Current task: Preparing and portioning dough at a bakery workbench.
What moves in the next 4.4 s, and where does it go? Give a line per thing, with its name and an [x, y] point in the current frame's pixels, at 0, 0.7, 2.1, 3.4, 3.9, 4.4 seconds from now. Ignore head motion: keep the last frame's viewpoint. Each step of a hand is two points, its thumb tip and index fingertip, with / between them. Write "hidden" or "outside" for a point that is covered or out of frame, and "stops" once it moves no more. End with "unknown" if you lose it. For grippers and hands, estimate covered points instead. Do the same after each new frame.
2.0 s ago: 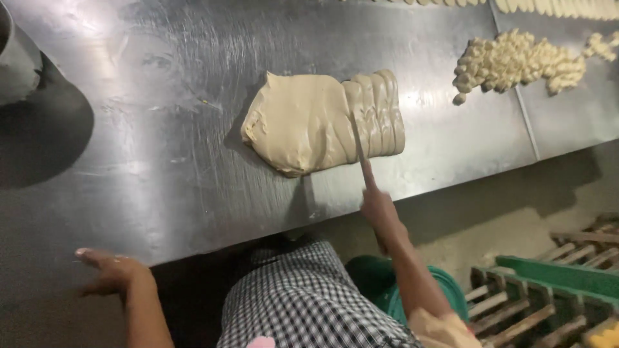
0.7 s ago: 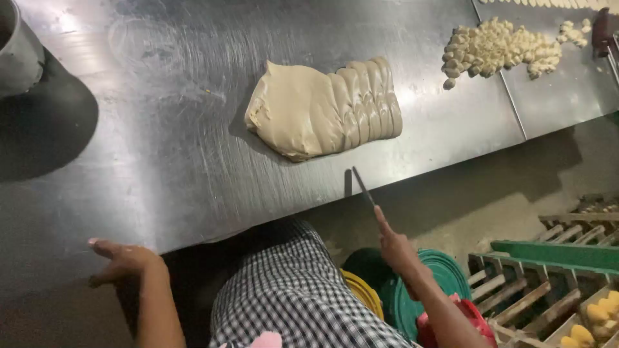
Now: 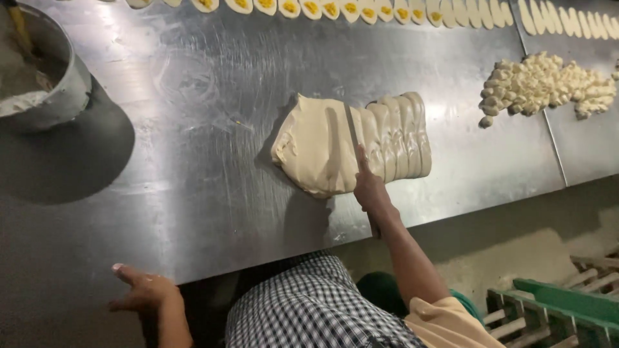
wooden-handled knife: [362, 166] [278, 147] outside stops
thick dough strip: [372, 143] [372, 143] [358, 124] [341, 136] [248, 110] [71, 43]
thick dough strip: [386, 142] [386, 142] [386, 142] [386, 142] [386, 142] [330, 133]
left hand: [119, 270]/[109, 311] [96, 272]/[94, 312] [325, 158]/[313, 126] [242, 135]/[214, 104] [216, 161]/[193, 137] [267, 190]/[246, 168]
right hand: [357, 178]/[363, 145] [238, 183]/[249, 149] [362, 153]/[357, 142] [355, 154]/[344, 140] [294, 103]/[288, 63] [321, 142]/[319, 117]

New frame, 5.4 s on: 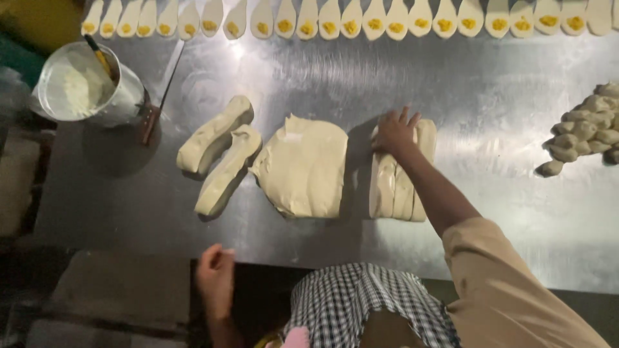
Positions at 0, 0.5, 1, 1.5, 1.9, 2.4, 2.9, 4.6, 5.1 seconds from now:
thick dough strip: [384, 176] [419, 183] [273, 95] [273, 95] [273, 95] [273, 95] [273, 95] hidden hidden
thick dough strip: [403, 184] [403, 184] [403, 184] [391, 191] [544, 267] [351, 114] [351, 114] hidden hidden
long dough strip: [424, 159] [424, 159] [424, 159] [424, 159] [424, 159] [424, 159] [405, 199] outside outside
left hand: [231, 248]/[221, 244] [371, 224]/[372, 193] [252, 156]/[238, 135] [379, 198]/[379, 164] [409, 277]/[419, 240] [342, 168]/[325, 139] [343, 226]/[338, 204] [615, 226]/[611, 190] [595, 219]/[576, 186]
right hand: [373, 145]/[380, 120] [438, 200]/[441, 158] [372, 93]/[384, 84] [405, 218]/[409, 206] outside [365, 116]/[383, 103] [408, 233]/[405, 217] [603, 202]/outside [594, 217]/[613, 186]

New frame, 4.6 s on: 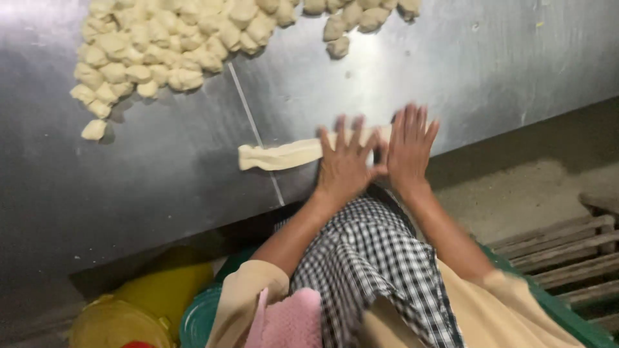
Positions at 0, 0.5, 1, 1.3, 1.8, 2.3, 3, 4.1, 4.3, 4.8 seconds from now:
long dough strip: [324, 148] [303, 150] [278, 133] [300, 181] [249, 211] [180, 269] [233, 287] [423, 323] outside [408, 314]
left hand: [383, 165]/[374, 126] [350, 170]/[327, 137] [255, 78]/[227, 74] [292, 193]/[275, 167] [265, 125]/[225, 103] [194, 101]/[142, 95] [151, 126]/[105, 106] [332, 184]/[315, 164] [344, 181]/[326, 176] [476, 102]/[467, 93]
right hand: [382, 135]/[402, 106] [357, 164]/[367, 125] [373, 66]/[395, 41] [396, 156]/[410, 122] [364, 79]/[379, 37] [300, 81]/[314, 44] [275, 97]/[285, 54] [470, 125]/[470, 108] [497, 116]/[497, 99] [476, 100]/[493, 94]

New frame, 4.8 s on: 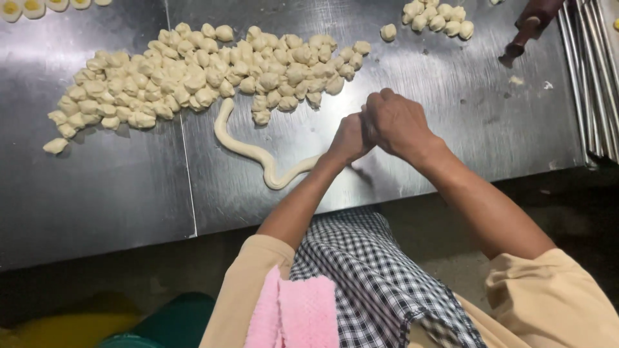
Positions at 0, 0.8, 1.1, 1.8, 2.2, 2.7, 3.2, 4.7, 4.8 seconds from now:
long dough strip: [280, 182] [281, 174] [272, 177] [272, 160] [277, 157] [280, 152] [279, 149] stops
left hand: [378, 129]/[372, 124] [348, 100]/[339, 96] [363, 111]/[364, 98] [363, 100]/[351, 87] [383, 113]/[375, 109] [370, 103]/[369, 84] [367, 104]/[357, 104] [368, 101]/[360, 106] [354, 90]/[346, 97]
right hand: [366, 113]/[376, 110] [344, 125]/[350, 125] [360, 105]/[367, 105] [360, 81]/[369, 77] [375, 77]/[383, 87] [365, 81]/[378, 80] [364, 103]/[371, 111] [370, 100]/[374, 112] [346, 134]/[352, 143]

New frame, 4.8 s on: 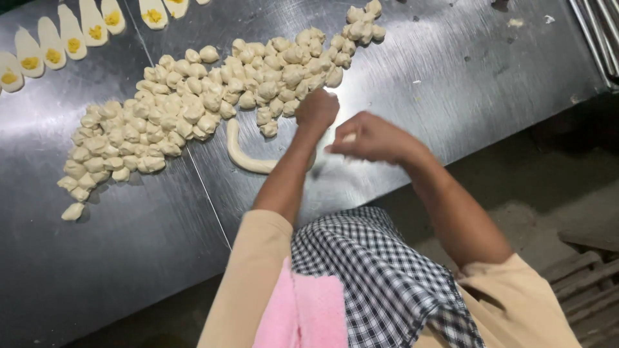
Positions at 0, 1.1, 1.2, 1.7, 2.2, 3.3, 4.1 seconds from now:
long dough strip: [269, 167] [274, 161] [281, 160] [284, 159] [289, 147] [308, 151] [302, 151]
left hand: [333, 98]/[327, 105] [347, 123]/[345, 119] [352, 124]/[346, 129] [345, 122]/[346, 96] [348, 113]/[342, 113] [363, 115]/[354, 94] [354, 121]/[343, 96]
right hand: [331, 150]/[340, 156] [341, 113]/[345, 114] [344, 103]/[352, 108] [350, 107]/[360, 103] [349, 118]/[358, 129] [365, 91]/[369, 85] [350, 115]/[357, 102]

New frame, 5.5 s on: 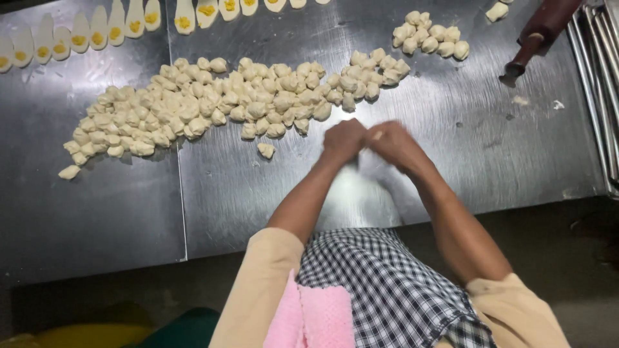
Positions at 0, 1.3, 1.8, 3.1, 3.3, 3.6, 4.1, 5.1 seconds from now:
small dough piece: hidden hidden hidden [355, 165] [364, 173] [339, 191] [241, 270] hidden
left hand: [366, 133]/[358, 136] [365, 143]/[367, 140] [370, 132]/[358, 120] [335, 144]/[355, 152] [318, 176]/[331, 179] [311, 211]/[324, 220] [236, 265]/[255, 266] outside
right hand: [367, 134]/[373, 142] [361, 134]/[367, 136] [350, 145]/[366, 149] [347, 176]/[346, 145] [358, 167]/[355, 163] [342, 176]/[336, 187] [220, 270]/[231, 263] unknown

